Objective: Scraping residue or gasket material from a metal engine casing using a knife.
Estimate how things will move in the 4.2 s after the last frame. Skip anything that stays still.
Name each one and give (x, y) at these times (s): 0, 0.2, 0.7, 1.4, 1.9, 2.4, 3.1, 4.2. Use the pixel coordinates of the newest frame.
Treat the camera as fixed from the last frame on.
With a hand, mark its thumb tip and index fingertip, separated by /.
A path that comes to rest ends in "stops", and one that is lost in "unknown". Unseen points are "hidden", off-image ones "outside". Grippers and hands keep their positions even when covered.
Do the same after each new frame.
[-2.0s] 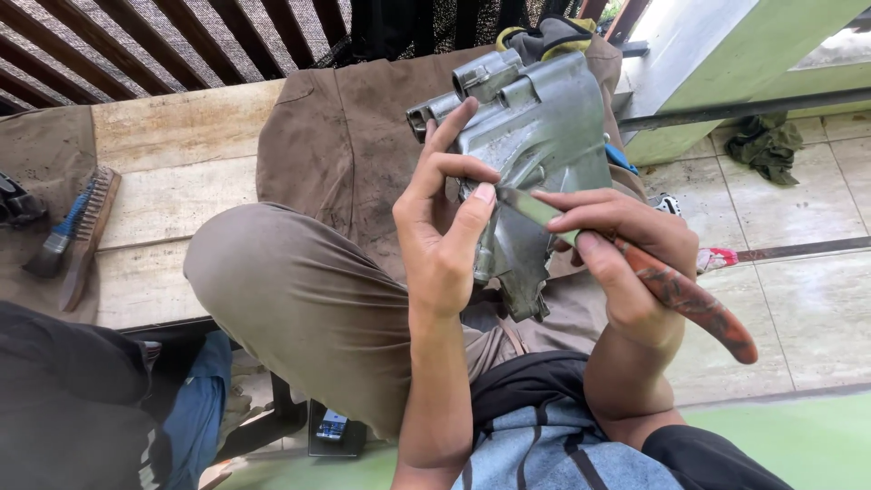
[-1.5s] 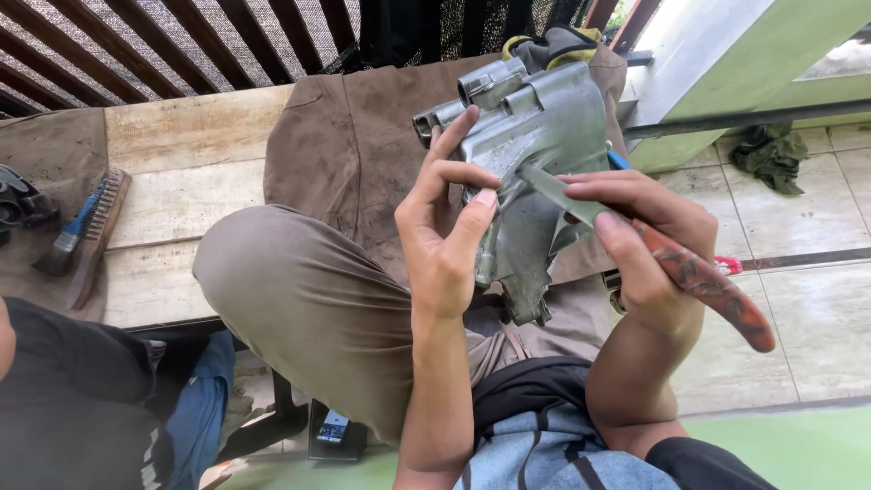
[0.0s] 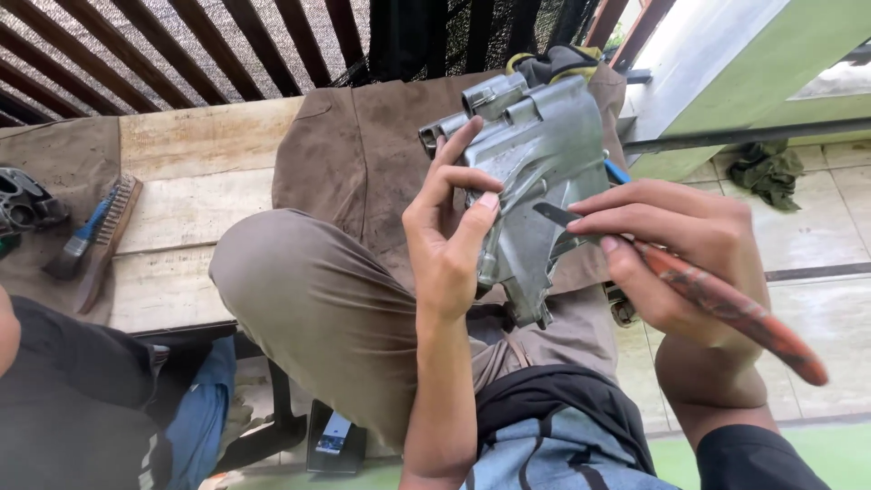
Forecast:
orange-handled knife: (680, 278) (676, 278) (652, 266) (674, 252) (634, 275) (624, 275) (634, 277) (655, 255)
right hand: (614, 260)/(572, 239) (613, 259)/(573, 236) (586, 243)/(549, 225) (599, 240)/(555, 228) (585, 237)/(556, 216) (578, 248)/(547, 226) (582, 248)/(555, 232) (608, 233)/(582, 215)

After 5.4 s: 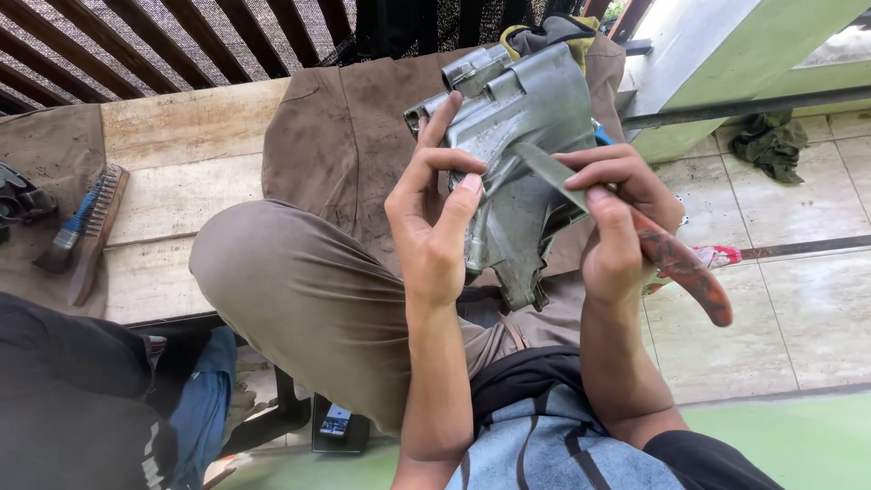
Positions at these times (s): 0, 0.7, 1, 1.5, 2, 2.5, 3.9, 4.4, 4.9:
orange-handled knife: (637, 226) (631, 269) (621, 272) (634, 266) (643, 266) (635, 270) (632, 261) (630, 267) (636, 263)
right hand: (598, 204)/(573, 189) (583, 243)/(558, 233) (575, 251)/(549, 244) (584, 244)/(559, 237) (593, 243)/(567, 231) (589, 245)/(562, 234) (581, 242)/(555, 235) (580, 251)/(554, 241) (586, 244)/(560, 234)

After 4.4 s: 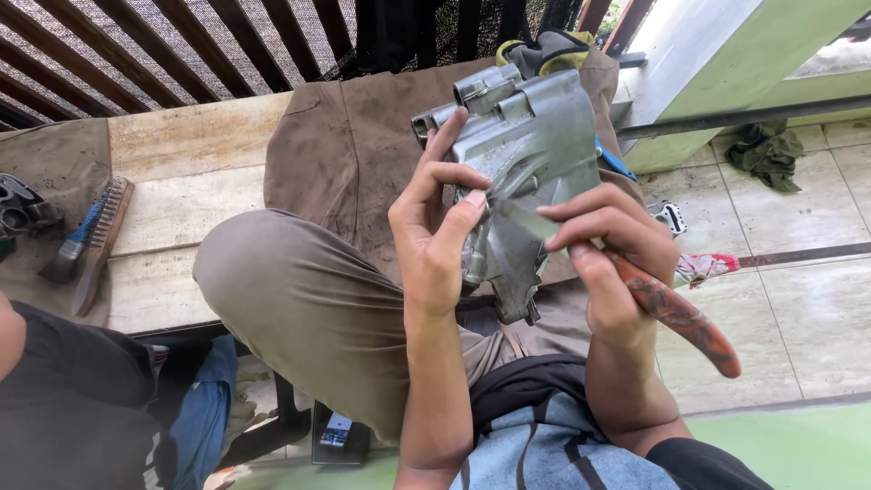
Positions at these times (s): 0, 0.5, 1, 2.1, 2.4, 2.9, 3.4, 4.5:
orange-handled knife: (626, 275) (632, 271) (632, 263) (628, 282) (624, 275) (636, 261) (630, 254) (631, 252)
right hand: (577, 259)/(551, 250) (583, 252)/(558, 242) (586, 247)/(558, 238) (575, 250)/(552, 240) (576, 256)/(551, 244) (593, 244)/(570, 232) (590, 235)/(566, 225) (581, 234)/(559, 223)

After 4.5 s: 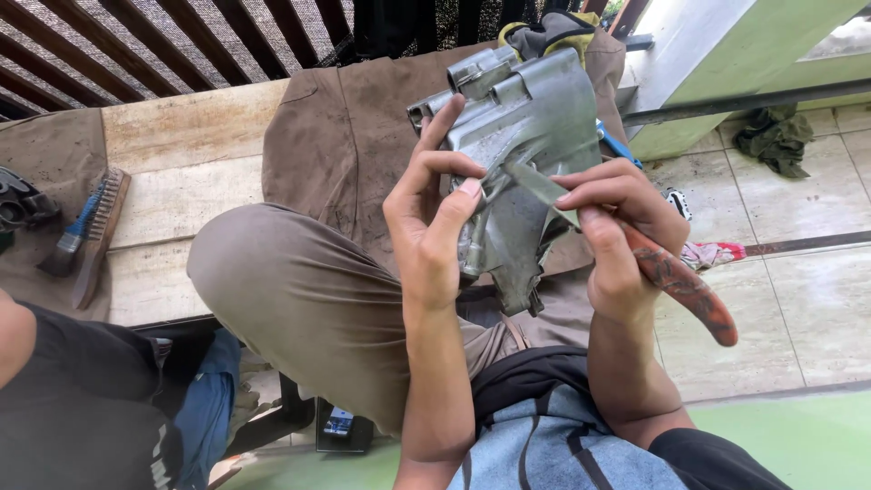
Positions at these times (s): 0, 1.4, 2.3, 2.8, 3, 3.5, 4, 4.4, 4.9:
orange-handled knife: (633, 241) (606, 256) (610, 253) (611, 245) (607, 260) (611, 258) (615, 244) stops
right hand: (582, 223)/(559, 212) (550, 238)/(523, 210) (555, 233)/(528, 211) (556, 221)/(529, 200) (550, 238)/(520, 218) (553, 236)/(524, 218) (563, 222)/(534, 202) stops

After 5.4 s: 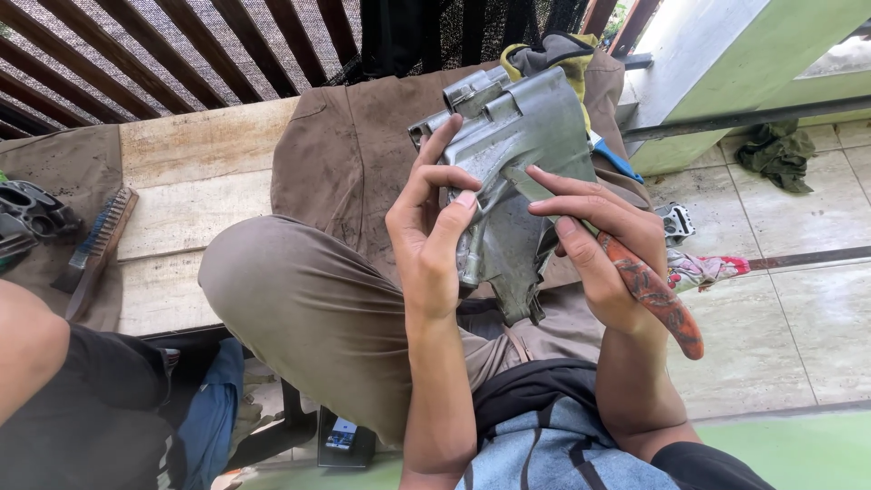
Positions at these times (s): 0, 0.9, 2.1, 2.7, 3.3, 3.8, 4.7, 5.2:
orange-handled knife: (615, 253) (613, 252) (627, 251) (638, 248) (639, 252) (640, 257) (633, 252) (626, 265)
right hand: (562, 233)/(536, 211) (562, 235)/(533, 210) (574, 220)/(549, 202) (584, 220)/(556, 204) (584, 222)/(556, 206) (580, 227)/(550, 213) (579, 224)/(549, 208) (572, 247)/(537, 229)

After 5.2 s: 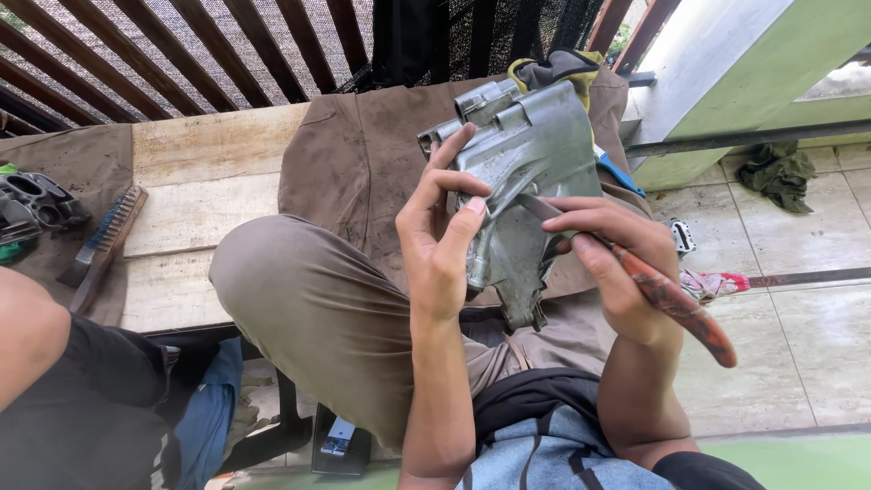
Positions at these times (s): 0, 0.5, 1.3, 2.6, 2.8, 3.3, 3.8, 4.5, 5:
orange-handled knife: (636, 268) (645, 268) (626, 278) (640, 267) (629, 279) (632, 271) (615, 277) (626, 278) (636, 282)
right hand: (582, 250)/(548, 231) (592, 246)/(561, 224) (573, 243)/(543, 227) (584, 222)/(553, 216) (569, 239)/(536, 235) (581, 225)/(548, 219) (558, 237)/(528, 232) (565, 243)/(532, 232) (566, 253)/(535, 250)

